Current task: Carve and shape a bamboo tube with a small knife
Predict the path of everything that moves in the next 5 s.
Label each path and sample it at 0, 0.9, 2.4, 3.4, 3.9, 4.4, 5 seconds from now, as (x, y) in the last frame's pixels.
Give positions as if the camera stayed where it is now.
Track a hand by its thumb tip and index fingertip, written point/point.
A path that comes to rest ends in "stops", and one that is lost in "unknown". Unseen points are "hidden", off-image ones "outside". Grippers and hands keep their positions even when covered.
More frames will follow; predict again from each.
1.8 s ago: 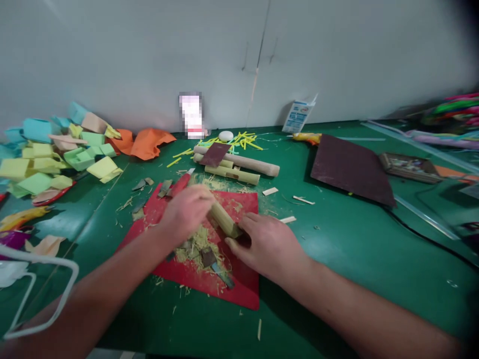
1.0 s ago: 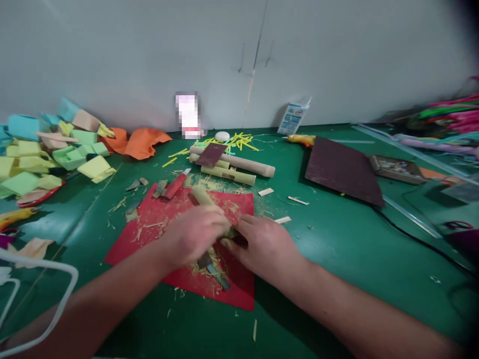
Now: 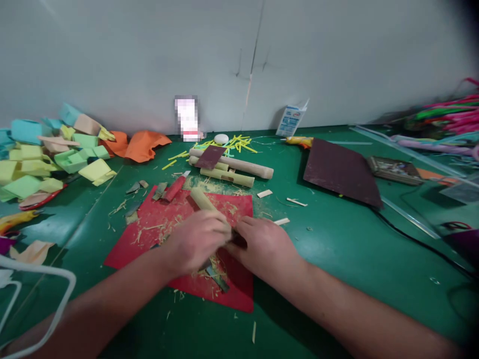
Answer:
left hand: (215, 225)/(225, 223) (218, 222)/(228, 215) (212, 211)/(219, 210) (207, 210)/(215, 208) (208, 214)/(217, 210) (209, 214)/(218, 212) (211, 216)/(219, 214)

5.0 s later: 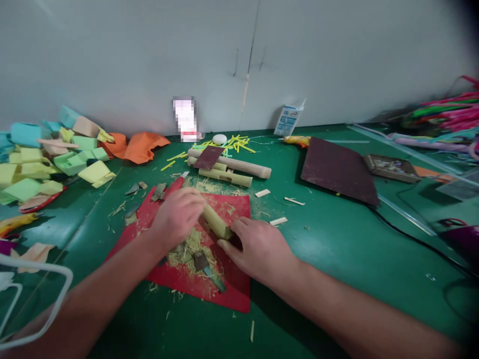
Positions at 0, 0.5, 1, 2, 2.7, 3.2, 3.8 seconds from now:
short pale green bamboo tube: (213, 217) (212, 215) (212, 218) (209, 215) (213, 217) (209, 215) (222, 211)
small folded sandpaper piece: hidden hidden hidden hidden hidden (185, 188) (182, 200)
left hand: (208, 218)/(216, 215) (208, 220)/(216, 217) (205, 214)/(213, 212) (203, 214)/(212, 211) (200, 207)/(208, 205) (187, 195)/(193, 194) (182, 193)/(186, 195)
right hand: (224, 240)/(234, 239) (224, 240)/(234, 240) (224, 241)/(235, 240) (224, 240)/(235, 240) (225, 239)/(237, 241) (228, 238)/(238, 240) (249, 218)/(245, 209)

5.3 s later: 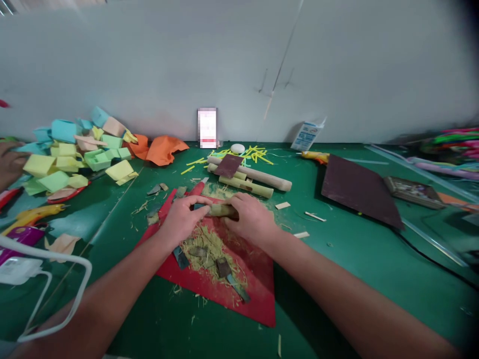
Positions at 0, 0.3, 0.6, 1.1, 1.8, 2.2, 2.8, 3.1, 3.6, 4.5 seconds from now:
short pale green bamboo tube: (234, 210) (241, 219) (243, 222) (246, 226) (247, 226) (247, 227) (247, 227) (246, 225) (246, 227) (243, 221)
small folded sandpaper piece: (199, 206) (203, 210) (205, 212) (207, 220) (208, 219) (211, 219) (211, 221) (214, 218) (210, 221) (212, 210)
left hand: (210, 207)/(212, 205) (216, 212)/(213, 209) (219, 216)/(213, 214) (220, 225)/(216, 221) (221, 225)/(214, 222) (224, 224)/(221, 218) (224, 226)/(220, 223) (227, 224)/(220, 221) (225, 223)/(219, 220) (214, 207)/(211, 205)
right hand: (226, 217)/(227, 209) (234, 225)/(230, 216) (232, 228)/(231, 219) (232, 232)/(232, 224) (233, 231)/(232, 225) (232, 231)/(231, 224) (231, 231)/(230, 224) (231, 230)/(231, 223) (230, 230)/(231, 223) (239, 226)/(240, 221)

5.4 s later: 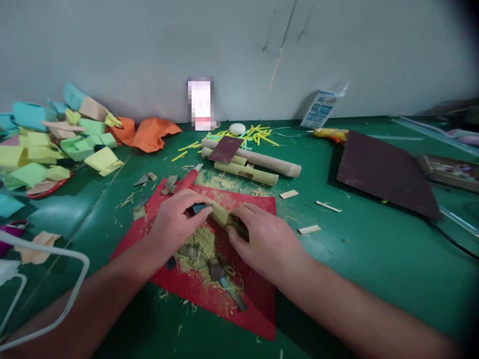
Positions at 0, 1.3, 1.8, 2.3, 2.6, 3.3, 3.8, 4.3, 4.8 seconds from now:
small folded sandpaper piece: (200, 208) (206, 218) (210, 228) (199, 213) (204, 226) (206, 230) stops
left hand: (210, 207)/(213, 203) (212, 212)/(217, 214) (215, 214)/(218, 217) (209, 210)/(214, 203) (214, 216)/(218, 216) stops
right hand: (234, 225)/(234, 224) (231, 235)/(229, 230) stops

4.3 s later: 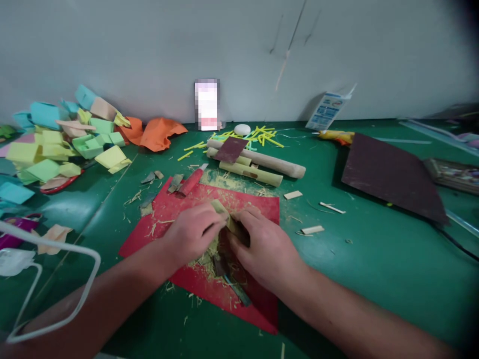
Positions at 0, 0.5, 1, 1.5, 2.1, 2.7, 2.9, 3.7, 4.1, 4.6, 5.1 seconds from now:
small folded sandpaper piece: (211, 227) (211, 227) (211, 228) (204, 206) (192, 122) (177, 77) (190, 109) (212, 203) (213, 208) (208, 205) (206, 203)
left hand: (220, 213)/(223, 216) (220, 212)/(221, 216) (220, 215)/(225, 216) (213, 207)/(221, 201) (199, 117)/(205, 121) (175, 74)/(181, 75) (188, 104)/(189, 107) (216, 203)/(222, 201) (221, 211)/(227, 210) (218, 209)/(224, 211) (216, 206)/(219, 210)

